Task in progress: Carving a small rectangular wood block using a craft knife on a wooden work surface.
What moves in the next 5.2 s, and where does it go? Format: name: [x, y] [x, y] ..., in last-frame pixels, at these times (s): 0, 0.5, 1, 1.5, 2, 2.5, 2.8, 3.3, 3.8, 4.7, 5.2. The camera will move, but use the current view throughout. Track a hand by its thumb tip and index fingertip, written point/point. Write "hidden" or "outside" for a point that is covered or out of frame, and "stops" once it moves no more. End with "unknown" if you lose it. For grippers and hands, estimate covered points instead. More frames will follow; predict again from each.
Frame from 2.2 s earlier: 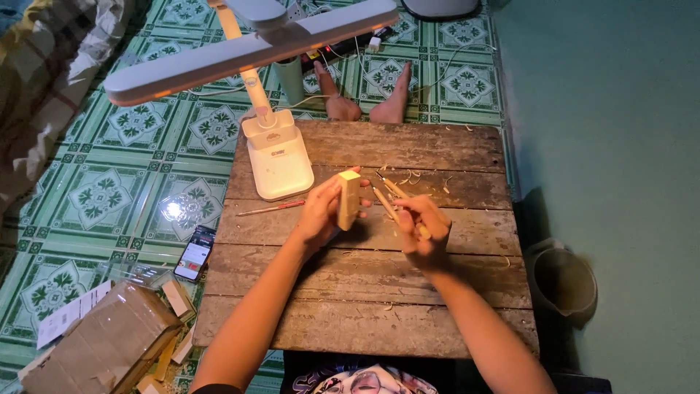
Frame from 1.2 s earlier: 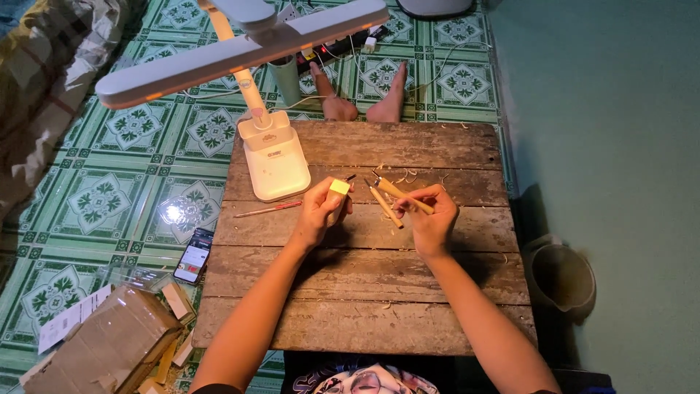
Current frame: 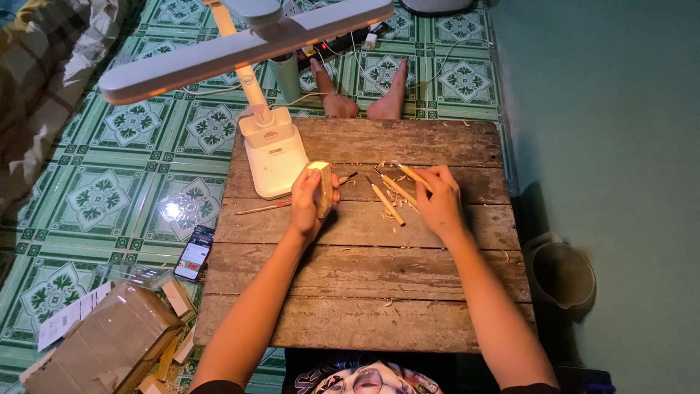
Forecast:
small rectangular wood block: [322, 188] [314, 177] [324, 173] [330, 174] [332, 182] [338, 186] [340, 188] [342, 189] [338, 190] [336, 189] [351, 196]
wood-handled carving knife with bright blade: [413, 176] [390, 184] [403, 182] stops
wood-handled carving knife with dark blade: [398, 188] [398, 188] [397, 190] [396, 182] [384, 186] [375, 204] [372, 201] [370, 203] [367, 204] [387, 218] [336, 265]
left hand: [314, 171]/[328, 163] [315, 173]/[308, 144] [339, 193]/[306, 144] [345, 189]/[310, 142] [344, 191]/[329, 147] [348, 198]/[341, 160] [364, 204]/[351, 164] [364, 204]/[356, 177] [364, 201]/[353, 173] [269, 167]/[336, 146] [301, 172]/[346, 155]
right hand: [419, 183]/[414, 173] [414, 189]/[412, 180] [400, 196]/[403, 188] [403, 190]/[402, 183] [396, 193]/[392, 183] [379, 212]/[370, 193] [374, 211]/[364, 190] [374, 211]/[366, 191] [373, 214]/[365, 192] [381, 213]/[378, 204] [351, 262]/[315, 234]

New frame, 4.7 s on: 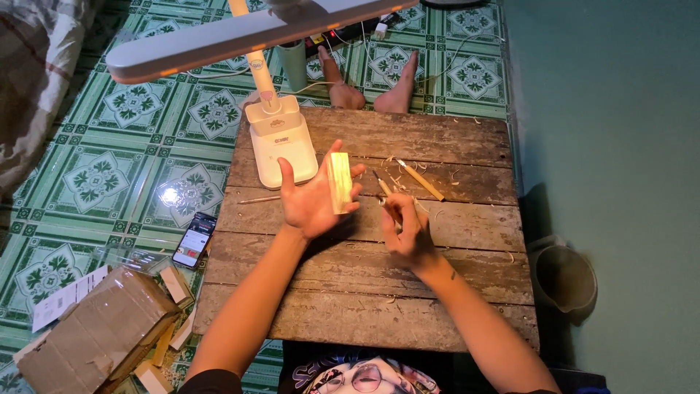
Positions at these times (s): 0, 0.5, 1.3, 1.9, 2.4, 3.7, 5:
small rectangular wood block: [340, 183] [355, 190] [351, 189] [358, 190] [350, 180] [352, 186] [356, 188]
wood-handled carving knife with dark blade: [393, 213] [340, 261] [372, 200] [382, 191] [374, 200] [372, 200] [374, 188]
left hand: [273, 158]/[341, 139] [305, 164]/[352, 148] [352, 181]/[350, 155] [359, 199]/[356, 158] [364, 197]/[344, 151] [374, 199]/[348, 164] [371, 185]/[361, 171]
right hand: [385, 208]/[382, 199] [353, 257]/[318, 227] [373, 208]/[365, 191] [383, 198]/[377, 181] [375, 208]/[367, 193] [377, 211]/[368, 198] [370, 202]/[374, 183]

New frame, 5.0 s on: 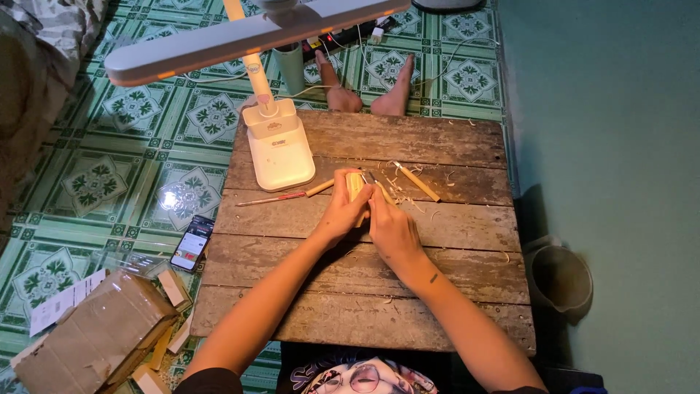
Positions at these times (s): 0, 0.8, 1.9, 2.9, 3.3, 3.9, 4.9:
wood-handled carving knife with dark blade: [373, 188] [372, 202] [371, 200] [370, 200] [380, 190] [386, 189] [397, 203]
left hand: [371, 186]/[360, 172] [381, 205]/[352, 162] [374, 199]/[354, 164] [375, 201]/[349, 163] [373, 194]/[358, 167] [367, 193]/[369, 175] [369, 200]/[377, 173]
right hand: [370, 202]/[373, 184] [377, 215]/[368, 208] [373, 211]/[368, 204] [374, 212]/[371, 206] [384, 198]/[382, 183] [390, 198]/[386, 180] [400, 209]/[395, 197]

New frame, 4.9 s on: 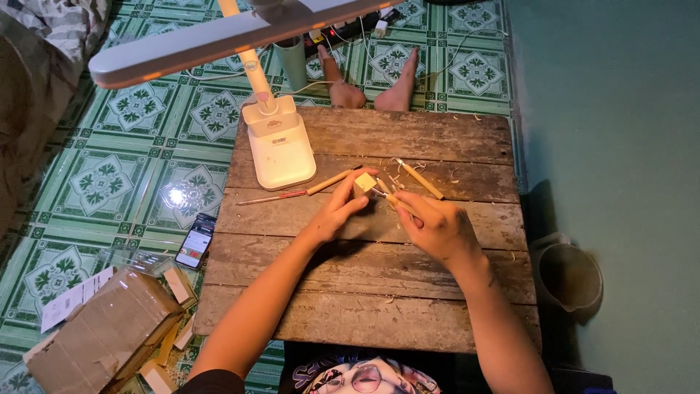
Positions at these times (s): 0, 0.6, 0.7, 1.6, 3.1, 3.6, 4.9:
small rectangular wood block: [364, 186] [363, 207] [365, 210] [370, 218] [371, 220] [373, 220] [372, 211]
wood-handled carving knife with dark blade: [397, 204] [399, 210] [404, 217] [392, 239] [388, 236] [393, 245] [387, 245]
left hand: [369, 200]/[377, 172] [369, 220]/[368, 198] [368, 225]/[370, 204] [369, 231]/[369, 212] [370, 235]/[371, 214] [375, 233]/[378, 212] [370, 237]/[374, 179]
right hand: [400, 209]/[395, 197] [404, 216]/[399, 206] [406, 226]/[401, 216] [397, 254]/[394, 233] [389, 248]/[387, 226] [396, 258]/[391, 236] [388, 261]/[392, 235]

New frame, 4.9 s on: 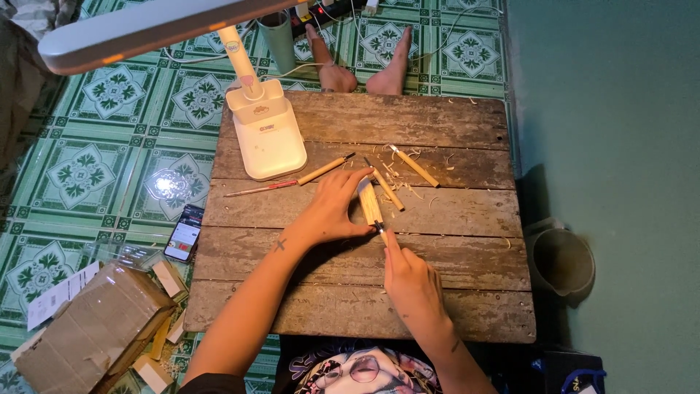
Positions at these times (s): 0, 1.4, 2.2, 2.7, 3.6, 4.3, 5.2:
wood-handled carving knife with dark blade: [385, 238] [379, 223] [381, 231] [378, 228] [383, 235] [379, 238] [376, 234]
left hand: [368, 230]/[371, 170] [367, 234]/[363, 159] [366, 230]/[366, 165] [366, 233]/[366, 164] [370, 234]/[364, 164] [369, 233]/[364, 175] [370, 234]/[365, 177]

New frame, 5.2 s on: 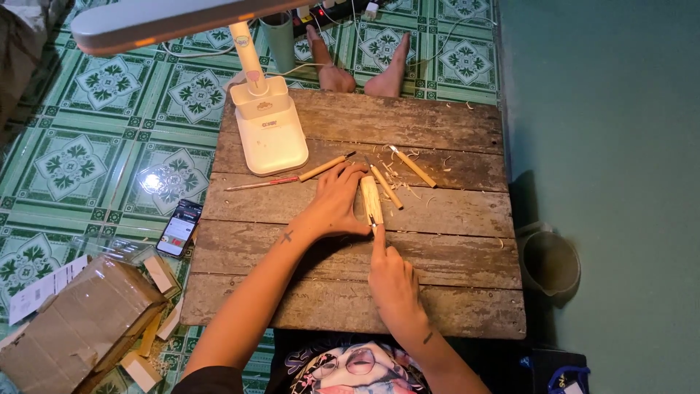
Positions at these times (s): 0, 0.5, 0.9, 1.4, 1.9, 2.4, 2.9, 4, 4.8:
small rectangular wood block: [372, 201] [371, 201] [372, 201] [373, 200] [369, 197] [368, 199] [377, 192] [383, 187] [373, 207]
wood-handled carving knife with dark blade: [375, 231] [378, 221] [383, 237] [408, 216] [409, 175] [419, 169] [419, 187] [427, 189] [385, 206]
left hand: [368, 231]/[365, 175] [367, 233]/[363, 177] [369, 235]/[365, 179] [361, 230]/[370, 171] [369, 230]/[376, 174] [348, 220]/[374, 184] [351, 191]/[368, 177] [355, 170]/[365, 170] [360, 183]/[368, 178]
right hand: [382, 262]/[383, 224] [381, 241]/[383, 215] [388, 250]/[387, 230] [414, 224]/[404, 209] [408, 182]/[403, 161] [420, 178]/[408, 190] [383, 208]/[409, 200] [389, 199]/[397, 178] [371, 220]/[382, 206]

